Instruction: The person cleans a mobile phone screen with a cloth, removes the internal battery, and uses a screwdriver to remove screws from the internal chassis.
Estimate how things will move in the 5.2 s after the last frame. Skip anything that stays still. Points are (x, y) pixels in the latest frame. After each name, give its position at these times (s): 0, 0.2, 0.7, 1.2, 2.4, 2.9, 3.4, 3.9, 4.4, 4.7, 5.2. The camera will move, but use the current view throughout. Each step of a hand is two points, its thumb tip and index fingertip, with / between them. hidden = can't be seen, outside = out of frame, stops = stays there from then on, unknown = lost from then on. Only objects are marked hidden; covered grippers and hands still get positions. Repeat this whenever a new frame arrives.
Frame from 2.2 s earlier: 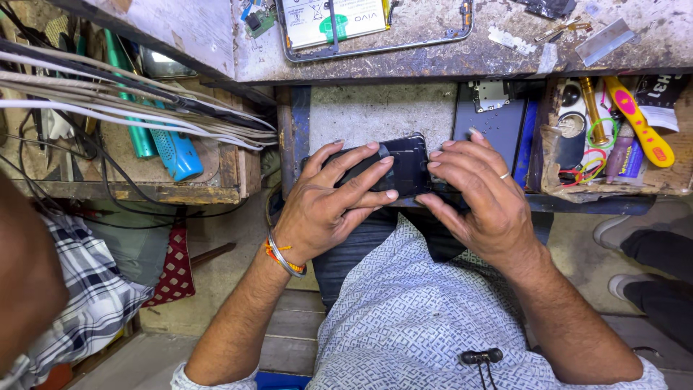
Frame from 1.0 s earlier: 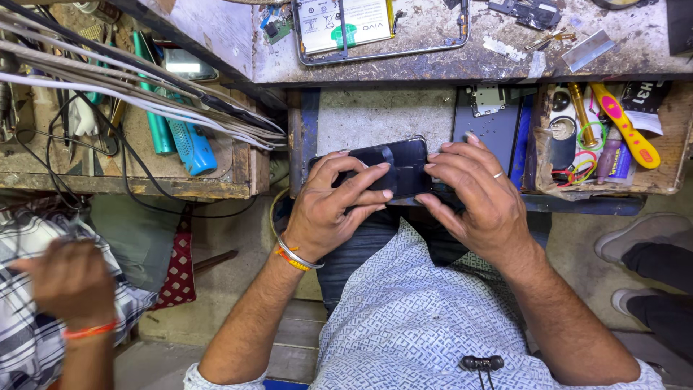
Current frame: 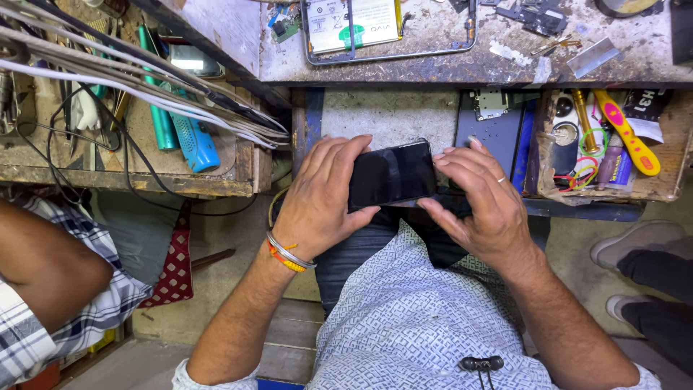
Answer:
phone chassis: (379, 178) (378, 180) (381, 179) (384, 176) (399, 216) (414, 226) (421, 226) (413, 184) (349, 175) (359, 163) (361, 165)
silver phone battery with yellow edge: hidden hidden hidden hidden (408, 233) (415, 243) (420, 242) (431, 210) (545, 209) (648, 121) outside
left hand: (374, 213)/(366, 137) (372, 216)/(366, 138) (370, 216)/(374, 139) (371, 216)/(381, 143) (364, 214)/(414, 178) (366, 212)/(429, 198) (380, 208)/(445, 210) (430, 235)/(394, 157) (299, 160)/(369, 134) (309, 147)/(385, 124) (313, 149)/(390, 124)
right hand: (422, 201)/(440, 165) (420, 206)/(450, 161) (423, 211)/(466, 144) (410, 191)/(435, 127) (433, 239)/(438, 211) (435, 209)/(435, 193) (445, 207)/(449, 188) (427, 241)/(417, 189) (541, 223)/(545, 202) (676, 124)/(659, 99) outside

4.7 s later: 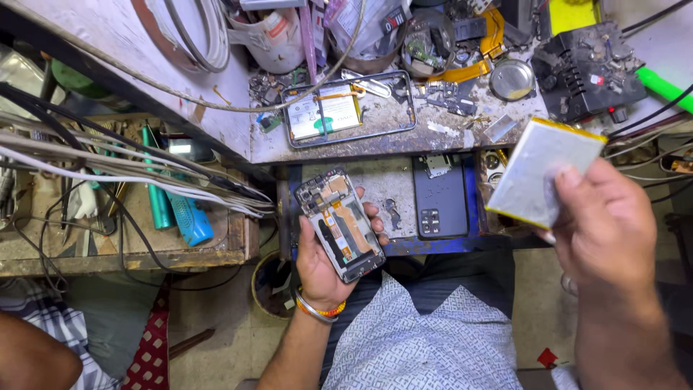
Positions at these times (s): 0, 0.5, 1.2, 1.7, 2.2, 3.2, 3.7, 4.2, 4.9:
phone chassis: (340, 224) (342, 226) (355, 233) (395, 275) (393, 274) (397, 274) (397, 274) (398, 272) (404, 276)
silver phone battery with yellow edge: (545, 173) (451, 9) hidden hidden hidden hidden hidden hidden hidden
left hand: (297, 215)/(358, 190) (301, 216)/(362, 190) (317, 226)/(375, 199) (359, 267)/(401, 250) (368, 274)/(403, 246) (382, 291)/(399, 243) (382, 287)/(400, 245) (381, 285)/(401, 244) (396, 298)/(402, 243)
right hand: (562, 174)/(547, 158) outside (482, 196)/(471, 126) (401, 263)/(402, 252) (410, 274)/(402, 258) (419, 266)/(405, 268) (418, 264)/(404, 268) (416, 263)/(403, 264) (424, 270)/(413, 270)

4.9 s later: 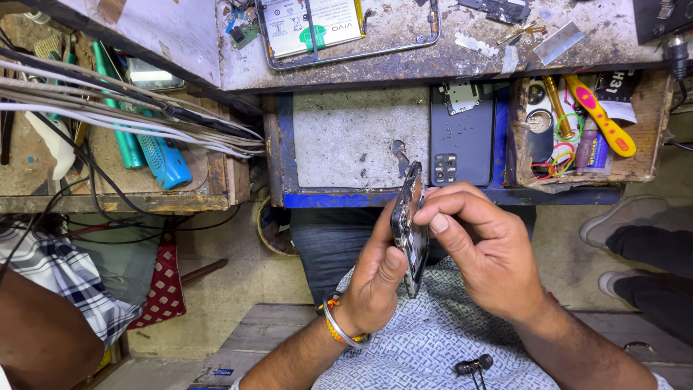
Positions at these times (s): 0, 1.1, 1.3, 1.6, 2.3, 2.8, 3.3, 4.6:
phone display panel with green backing: hidden hidden hidden hidden hidden hidden (353, 203) (321, 242)
phone chassis: (410, 229) (408, 230) (409, 230) (377, 214) (339, 203) (342, 207) (351, 204) (304, 158)
left hand: (398, 255)/(410, 188) (375, 213)/(418, 197) (379, 214)/(420, 202) (348, 195)/(401, 166) (317, 218)/(346, 155) (334, 215)/(352, 154) (346, 220)/(330, 153) (274, 226)/(342, 186)
right hand: (434, 221)/(422, 220) (419, 223)/(414, 183) (413, 226)/(418, 203) (420, 264)/(436, 255) (388, 272)/(413, 200) (400, 275)/(419, 206) (408, 272)/(429, 209) (376, 209)/(376, 159)

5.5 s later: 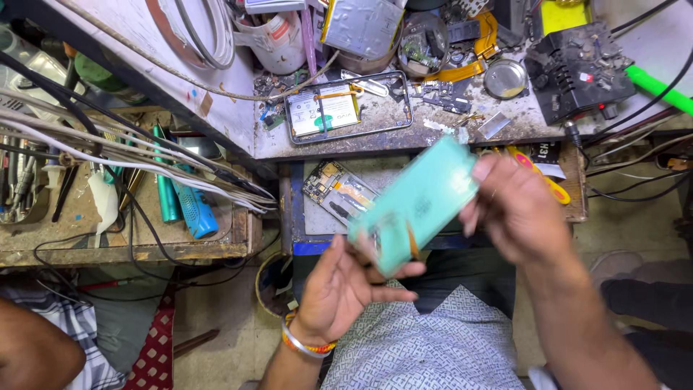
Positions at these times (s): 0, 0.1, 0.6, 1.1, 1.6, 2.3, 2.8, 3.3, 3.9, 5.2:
phone display panel with green backing: (415, 206) (430, 140) hidden hidden hidden hidden hidden hidden hidden hidden
phone chassis: (344, 196) (344, 196) (344, 196) (344, 196) (365, 208) (399, 235) (416, 252) (367, 237) (373, 239) (334, 243)
flat metal blade: (494, 126) (494, 126) (494, 126) (494, 126) (494, 126) (494, 126) (494, 126) (494, 126) (492, 137) (358, 223)
left hand: (340, 239)/(391, 232) (332, 243)/(380, 233) (340, 288)/(354, 270) (355, 296)/(355, 275) (357, 226)/(379, 196) (358, 246)/(403, 218) (382, 280)/(425, 245) (299, 248)/(342, 210) (305, 239)/(344, 202) (324, 240)/(351, 212)
right hand: (483, 167)/(469, 173) (509, 122)/(491, 127) outside unknown

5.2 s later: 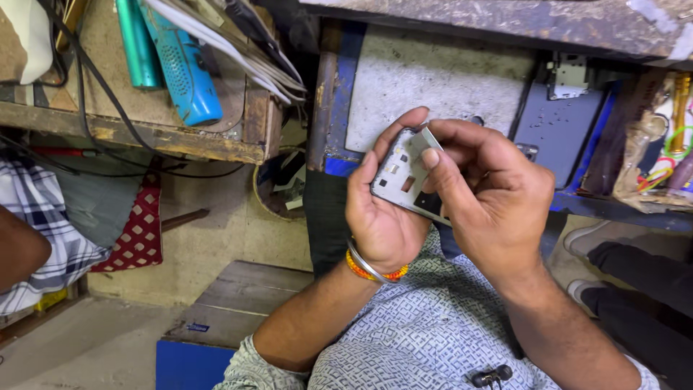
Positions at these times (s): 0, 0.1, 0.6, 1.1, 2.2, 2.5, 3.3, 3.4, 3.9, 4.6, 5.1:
phone chassis: (422, 180) (420, 181) (417, 180) (414, 180) (414, 179) (413, 179) (409, 181) (410, 183) (410, 184) (405, 170) (406, 179)
flat metal blade: (431, 142) (425, 137) (417, 134) (416, 133) (412, 133) (409, 136) (401, 148) (402, 140) (402, 137) (397, 144) (394, 150)
right hand: (430, 155)/(436, 135) (426, 148)/(431, 125) (424, 144)/(432, 124) (426, 143)/(433, 126) (424, 142)/(430, 132) (420, 147)/(425, 131) (413, 148)/(420, 139) (413, 145)/(420, 139) (408, 142)/(420, 138) (393, 173)/(396, 162) (402, 151)/(412, 147)

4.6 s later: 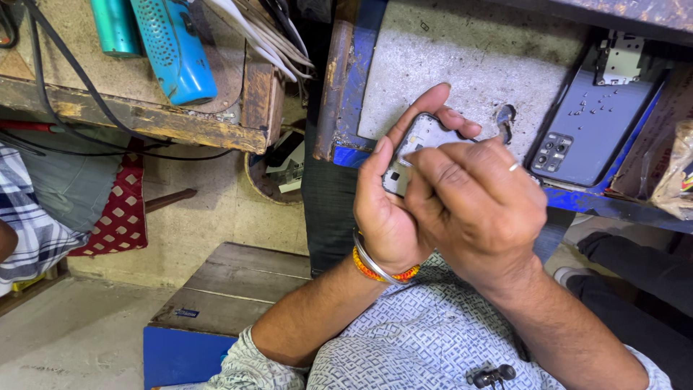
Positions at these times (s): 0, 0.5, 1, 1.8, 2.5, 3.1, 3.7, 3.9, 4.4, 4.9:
phone chassis: (430, 164) (429, 174) (428, 173) (433, 172) (437, 177) (435, 176) (450, 175) (438, 214) (379, 319) (352, 315)
flat metal blade: (430, 136) (427, 142) (430, 142) (411, 156) (431, 157) (414, 162) (477, 166) (501, 168) (544, 163) (544, 163)
blue handheld rotary tool: (175, 50) (175, 50) (175, 50) (175, 50) (175, 50) (175, 50) (175, 50) (175, 50) (175, 50) (165, 21)
left hand: (379, 141)/(442, 111) (378, 140)/(438, 114) (378, 139)/(442, 115) (384, 139)/(441, 114) (383, 140)/(445, 120) (386, 139)/(447, 120) (381, 141)/(449, 124) (345, 152)/(429, 135) (312, 228)/(382, 225) (316, 261)/(352, 211)
right hand: (417, 167)/(424, 155) (430, 143)/(443, 140) (434, 141)/(447, 142) (419, 155)/(430, 145) (440, 153)/(450, 154) (421, 163)/(431, 155) (412, 191)/(420, 183) (482, 170)/(497, 159) (261, 162)/(253, 78) (173, 65)/outside

